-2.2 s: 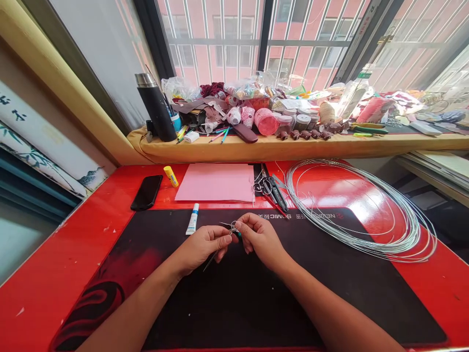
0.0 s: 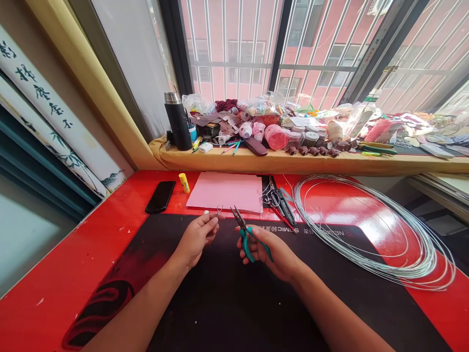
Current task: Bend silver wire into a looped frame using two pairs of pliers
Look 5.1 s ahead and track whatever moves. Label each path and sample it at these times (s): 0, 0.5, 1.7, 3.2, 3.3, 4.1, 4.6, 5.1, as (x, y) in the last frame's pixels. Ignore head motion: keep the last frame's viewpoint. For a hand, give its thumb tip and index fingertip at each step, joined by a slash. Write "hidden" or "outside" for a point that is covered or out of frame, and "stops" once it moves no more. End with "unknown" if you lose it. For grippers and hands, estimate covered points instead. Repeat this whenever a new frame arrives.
teal needle-nose pliers: (245, 233) (244, 236) (248, 239) (245, 241) (246, 240) (246, 242) stops
left hand: (222, 218)/(224, 220) (224, 220)/(227, 219) (224, 222)/(228, 223) (220, 223)/(224, 225) (223, 223)/(228, 226) (226, 220)/(227, 226) (227, 222)/(228, 229) (225, 221)/(223, 234)
right hand: (252, 227)/(240, 232) (244, 234)/(237, 237) (247, 230)/(236, 237) (235, 238)/(231, 241) (238, 236)/(230, 241) (243, 235)/(225, 244) (243, 235)/(223, 248) (241, 238)/(227, 249)

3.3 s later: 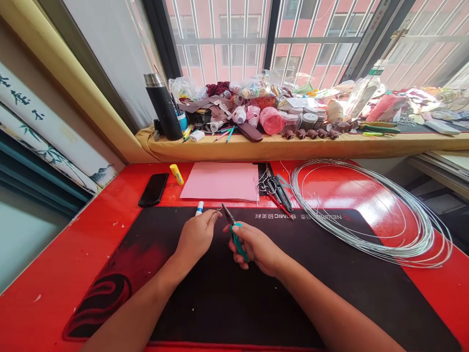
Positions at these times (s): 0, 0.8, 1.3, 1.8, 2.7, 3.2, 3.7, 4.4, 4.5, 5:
left hand: (217, 213)/(223, 216) (219, 210)/(221, 215) (220, 211)/(222, 218) (218, 210)/(217, 224) (218, 208)/(218, 219) (215, 208)/(218, 209) (217, 212)/(221, 212) (212, 213)/(216, 209) stops
right hand: (232, 226)/(225, 231) (236, 224)/(218, 234) (236, 224)/(217, 238) (234, 227)/(220, 239) (237, 224)/(216, 237) (231, 226)/(223, 229) (230, 227)/(223, 232) (234, 227)/(222, 236) stops

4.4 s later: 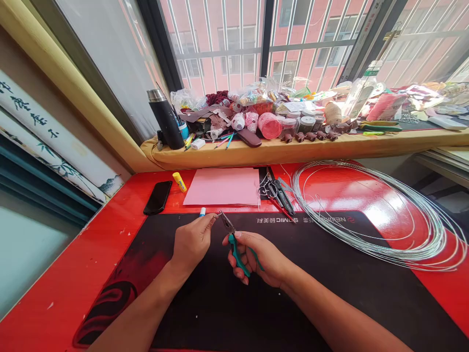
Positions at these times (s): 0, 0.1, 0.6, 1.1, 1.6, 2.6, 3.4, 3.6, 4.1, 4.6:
short looped silver wire: (218, 214) (218, 214) (218, 214) (218, 215) (211, 209) (220, 216) (195, 202) (200, 204) (207, 207) (209, 212)
teal needle-nose pliers: (233, 240) (233, 240) (232, 240) (232, 239) (230, 236) (229, 239) (239, 227) (248, 240) (248, 233) (248, 233)
yellow and green combination pliers: (378, 126) (378, 126) (378, 126) (378, 126) (378, 126) (378, 126) (378, 126) (378, 126) (378, 126) (393, 307)
left hand: (213, 219)/(218, 215) (212, 219)/(218, 215) (213, 219)/(218, 215) (217, 218)/(222, 218) (215, 213)/(220, 214) (223, 219)/(231, 221) (205, 207)/(203, 213) (210, 210)/(209, 212) (217, 213)/(209, 223) (218, 214)/(219, 215)
right hand: (234, 232)/(223, 242) (235, 232)/(222, 242) (236, 231)/(221, 242) (235, 231)/(219, 241) (235, 230)/(224, 235) (231, 234)/(225, 242) (232, 238)/(234, 221) (235, 255)/(240, 225) (359, 322)/(336, 263) (386, 315)/(375, 294)

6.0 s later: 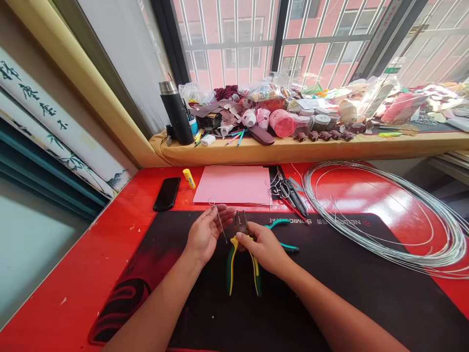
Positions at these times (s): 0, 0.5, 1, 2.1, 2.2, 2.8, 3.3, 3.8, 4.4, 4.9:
short looped silver wire: (218, 217) (222, 217) (231, 222) (236, 231) (236, 232) (236, 231) (239, 237) (236, 236) (233, 228) (232, 223)
left hand: (218, 207)/(224, 207) (228, 212)/(229, 210) (225, 209)/(229, 210) (237, 226)/(237, 227) (236, 226)/(237, 229) (238, 225)/(239, 226) (236, 223)/(237, 228) (231, 229)/(237, 234) (230, 220)/(232, 219) (226, 215)/(230, 215)
right hand: (235, 233)/(236, 237) (244, 224)/(240, 225) (237, 230)/(238, 237) (237, 233)/(230, 240) (236, 234)/(228, 240) (235, 235)/(229, 240) (236, 235)/(231, 240) (235, 238)/(231, 247) (236, 236)/(230, 237) (238, 232)/(230, 235)

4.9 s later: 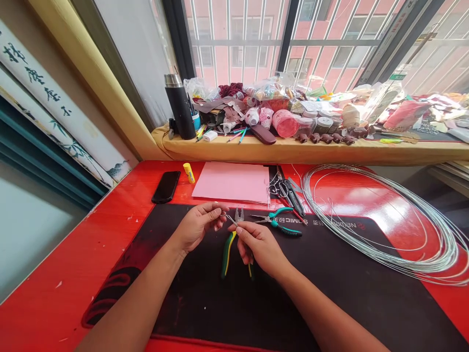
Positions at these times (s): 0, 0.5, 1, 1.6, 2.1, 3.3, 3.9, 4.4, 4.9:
short looped silver wire: (229, 218) (231, 219) (230, 219) (229, 223) (230, 222) (230, 231) (235, 225) (235, 226) (228, 231)
left hand: (224, 210)/(228, 210) (231, 215)/(234, 217) (226, 206)/(230, 209) (227, 210)/(223, 214) (227, 209)/(228, 211) (231, 217)/(227, 224) (236, 214)/(236, 223) (234, 216)/(234, 223) (224, 205)/(223, 213)
right hand: (235, 227)/(227, 230) (237, 226)/(226, 236) (235, 226)/(225, 238) (231, 231)/(226, 244) (233, 230)/(226, 243) (229, 235)/(221, 245) (236, 226)/(235, 241) (235, 226)/(234, 240) (233, 230)/(223, 239)

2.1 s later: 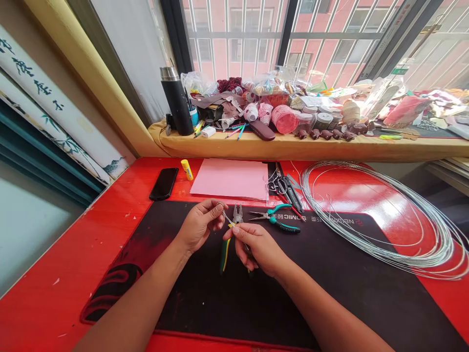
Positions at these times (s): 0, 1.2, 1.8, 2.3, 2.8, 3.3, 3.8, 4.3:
left hand: (225, 206)/(226, 208) (230, 214)/(226, 221) (234, 210)/(234, 220) (232, 212)/(233, 220) (222, 202)/(221, 210) (219, 199)/(222, 206) (228, 207)/(229, 210) (234, 217)/(230, 218)
right hand: (232, 227)/(225, 240) (228, 232)/(219, 241) (234, 222)/(233, 237) (234, 223)/(232, 237) (231, 226)/(222, 236) (225, 236)/(222, 241) (230, 228)/(227, 233) (229, 228)/(225, 233)

